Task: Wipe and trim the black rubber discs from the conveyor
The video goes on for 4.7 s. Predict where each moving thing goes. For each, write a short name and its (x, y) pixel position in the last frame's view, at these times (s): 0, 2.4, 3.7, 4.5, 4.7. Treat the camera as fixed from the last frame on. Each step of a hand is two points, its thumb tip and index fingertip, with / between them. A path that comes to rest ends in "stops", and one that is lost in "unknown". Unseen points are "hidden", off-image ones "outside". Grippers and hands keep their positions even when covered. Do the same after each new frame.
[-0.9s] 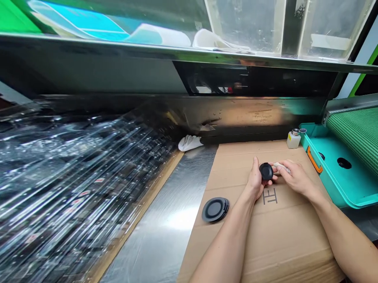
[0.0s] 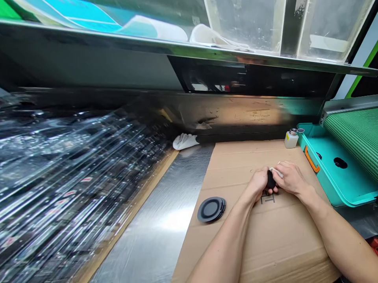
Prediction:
black rubber disc: (270, 179) hidden (268, 171) (265, 170) (265, 171)
white cloth: (274, 171) (272, 168) (270, 164) (286, 166) (274, 169)
right hand: (274, 171)/(276, 176) (275, 166)/(273, 168) (270, 169)/(268, 171) (284, 156)/(281, 156) (276, 167)/(275, 171)

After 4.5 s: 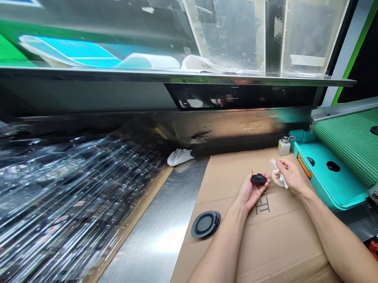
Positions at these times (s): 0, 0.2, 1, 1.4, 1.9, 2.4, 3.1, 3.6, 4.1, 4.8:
black rubber disc: (259, 179) (257, 180) (267, 187) (263, 181) (261, 182) (259, 183) (264, 188) (268, 186) (265, 187) (261, 182)
white cloth: (279, 173) (267, 177) (274, 178) (272, 174) (262, 175) (266, 180) (280, 199) (283, 199) (287, 201) (276, 188)
left hand: (253, 170)/(264, 172) (253, 172)/(263, 175) (267, 171)/(271, 186) (257, 170)/(267, 172) (256, 173)/(265, 173) (252, 174)/(262, 173) (263, 172)/(267, 185) (266, 173)/(270, 189) (259, 172)/(267, 179) (254, 174)/(262, 172)
right hand: (275, 164)/(273, 164) (268, 175)/(268, 180) (272, 178)/(273, 184) (268, 174)/(267, 173) (262, 182)/(259, 182) (266, 181)/(263, 181) (268, 179)/(269, 183) (270, 180)/(273, 186) (273, 180)/(274, 186) (271, 176)/(270, 178)

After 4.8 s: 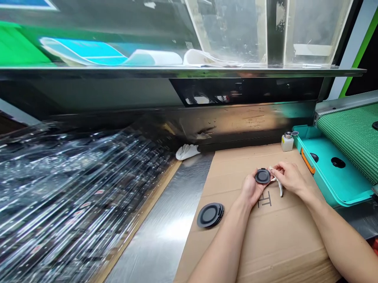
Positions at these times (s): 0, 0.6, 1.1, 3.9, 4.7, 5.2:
black rubber disc: (263, 176) (256, 173) (264, 172) (241, 165) stops
black rubber disc: (375, 126) (375, 126) (375, 126) (333, 132) (260, 172) (260, 179)
white cloth: (278, 183) (278, 204) (279, 204) hidden (260, 180) (267, 172)
left hand: (257, 169)/(264, 167) (250, 166)/(257, 165) (272, 173)/(259, 157) (320, 127)/(312, 131) (256, 168)/(267, 167) (256, 170)/(265, 170)
right hand: (273, 171)/(273, 173) (264, 190)/(269, 196) (278, 174)/(279, 169) unknown

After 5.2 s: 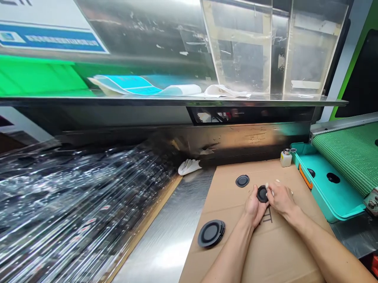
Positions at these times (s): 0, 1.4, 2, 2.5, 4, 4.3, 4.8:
white cloth: (268, 186) (290, 144) (269, 185) (269, 188) (270, 183) (261, 188) (258, 198)
left hand: (258, 184)/(267, 184) (253, 180)/(263, 179) (258, 179)/(271, 187) (262, 181)/(274, 194) (251, 184)/(263, 184) (259, 183)/(268, 183) (255, 185)/(264, 184)
right hand: (268, 191)/(267, 194) (289, 146)/(288, 145) (265, 185)/(263, 186) (269, 188)/(268, 191) (268, 183)/(267, 184) (264, 191)/(260, 192) (261, 199)/(259, 204)

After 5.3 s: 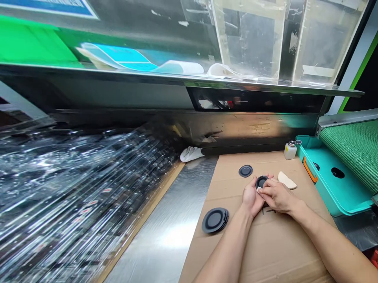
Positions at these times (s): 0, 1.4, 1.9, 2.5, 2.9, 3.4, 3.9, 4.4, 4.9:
black rubber disc: (262, 182) (260, 181) (261, 181) (263, 181) (259, 178) (254, 178) (258, 179) (257, 181) (264, 182)
white cloth: (260, 190) (263, 185) (265, 177) (267, 177) (257, 184) (283, 199) stops
cream half-round sponge: (287, 181) (287, 181) (287, 181) (287, 181) (287, 181) (281, 177) (265, 173) (263, 176) (279, 171)
left hand: (258, 175)/(267, 175) (255, 175)/(263, 172) (256, 175)/(264, 171) (257, 175)/(265, 173) (256, 175)/(264, 173) (248, 171)/(256, 169) (253, 173)/(262, 169) (254, 173)/(262, 171) (263, 176)/(266, 171)
right hand: (260, 193)/(258, 196) (266, 185)/(263, 188) (266, 182)/(264, 185) (266, 182)/(264, 184) (262, 187)/(259, 190) (280, 181)/(280, 173) (262, 182)/(259, 179) (266, 186)/(261, 178) (278, 176)/(277, 174)

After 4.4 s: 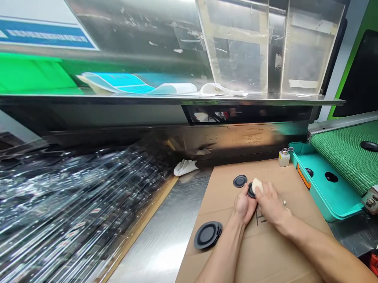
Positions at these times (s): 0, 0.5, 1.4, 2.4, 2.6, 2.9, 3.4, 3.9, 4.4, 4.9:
black rubber disc: (252, 190) (258, 191) (254, 191) (164, 243) (166, 245) (238, 268) (246, 272) stops
black rubber disc: (207, 235) (207, 235) (207, 235) (207, 235) (207, 235) (207, 235) (219, 229) (225, 222) (224, 218) (266, 210)
white cloth: (283, 203) (283, 203) (283, 203) (283, 203) (283, 203) (270, 208) (269, 205) (270, 205) (271, 205) (287, 207)
cream half-round sponge: (257, 186) (273, 179) (270, 175) (274, 179) (277, 179) stops
left hand: (248, 183)/(256, 180) (257, 185)/(260, 180) (248, 183)/(257, 184) (177, 237)/(176, 230) (178, 242)/(177, 229) (241, 268)/(237, 257) (217, 248)/(231, 217) (235, 206)/(221, 206) (233, 231)/(233, 205) (275, 227)/(269, 198)
right hand: (261, 195)/(255, 187) (273, 184)/(272, 182) (270, 181)/(269, 175) (273, 183)/(274, 177) (280, 187)/(279, 179) (273, 205)/(270, 198) (271, 204)/(268, 201) (271, 205)/(268, 202) (272, 204)/(268, 202) (285, 207)/(282, 204)

